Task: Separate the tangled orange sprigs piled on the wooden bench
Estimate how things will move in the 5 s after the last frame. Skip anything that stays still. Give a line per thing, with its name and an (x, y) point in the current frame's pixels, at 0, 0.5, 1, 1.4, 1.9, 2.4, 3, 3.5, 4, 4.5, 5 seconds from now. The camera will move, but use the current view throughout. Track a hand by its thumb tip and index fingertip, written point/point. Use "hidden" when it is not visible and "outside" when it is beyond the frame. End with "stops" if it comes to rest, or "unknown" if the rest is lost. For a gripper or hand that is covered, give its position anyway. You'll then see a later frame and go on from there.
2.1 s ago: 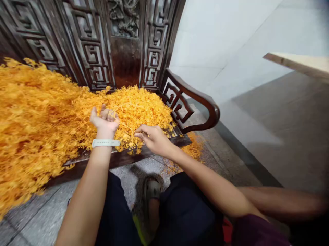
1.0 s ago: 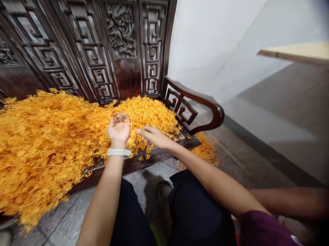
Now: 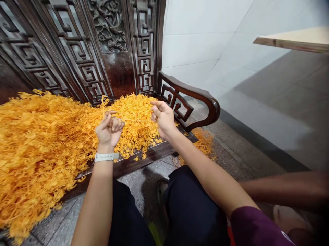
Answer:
thin orange sprig: (123, 120) (127, 123) (99, 122) (97, 125) (112, 129) (118, 130) (102, 132) (108, 134) (106, 139) (102, 129) (95, 132)
left hand: (108, 113)/(112, 114) (99, 109)/(111, 122) (70, 113)/(86, 119) (70, 121)/(85, 124) (86, 122)/(99, 126) (85, 122)/(102, 126) (68, 127)/(82, 128) (74, 127)/(86, 129) (81, 121)/(93, 127) (87, 120)/(97, 128) (74, 126)/(84, 129)
right hand: (152, 107)/(152, 104) (159, 105)/(155, 102) (182, 151)/(165, 142) (153, 196)/(139, 188) (124, 145)/(127, 135) (116, 149)/(124, 147) (123, 146)/(128, 151) (132, 146)/(137, 146) (113, 194)/(125, 195) (119, 238)/outside (185, 147)/(159, 146)

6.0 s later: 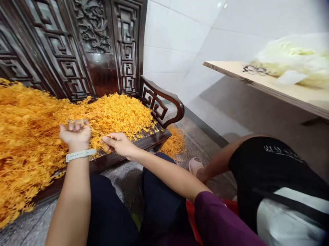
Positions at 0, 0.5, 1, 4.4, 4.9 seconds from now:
thin orange sprig: (90, 129) (74, 134) (79, 126) hidden hidden
left hand: (60, 125)/(69, 129) (47, 123)/(58, 128) (61, 116)/(74, 119) unknown
right hand: (99, 138)/(102, 145) (120, 205)/(132, 200) (123, 121)/(125, 132) (134, 157)/(135, 158) unknown

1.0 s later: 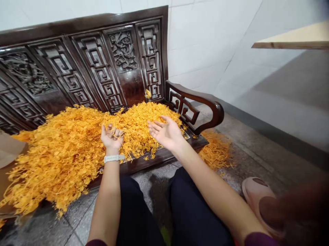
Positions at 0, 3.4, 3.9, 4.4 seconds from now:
right hand: (147, 130)/(150, 140) (164, 166)/(164, 166) unknown

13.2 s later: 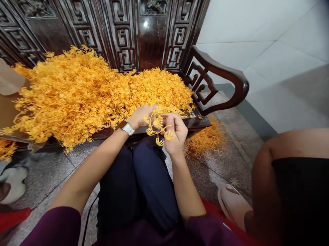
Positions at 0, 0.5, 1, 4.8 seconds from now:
branched orange sprig: (157, 124) (150, 115) (142, 105) (144, 113)
right hand: (171, 118)/(162, 117) (161, 127)/(162, 131) (174, 116)/(171, 114) (154, 119)/(154, 114)

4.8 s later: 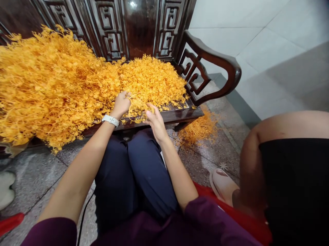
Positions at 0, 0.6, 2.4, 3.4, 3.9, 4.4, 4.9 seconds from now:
branched orange sprig: (136, 106) (138, 108) (137, 108) (134, 106) (132, 108) (109, 89) (111, 87)
small orange sprig tip: hidden hidden hidden (156, 116) (156, 120) (168, 127) (201, 194)
right hand: (147, 111)/(146, 106) (151, 108)/(147, 105) (150, 120)/(152, 114) (154, 119)/(155, 119) (154, 121)/(154, 124) (164, 127)/(166, 133) (200, 207)/(188, 208)

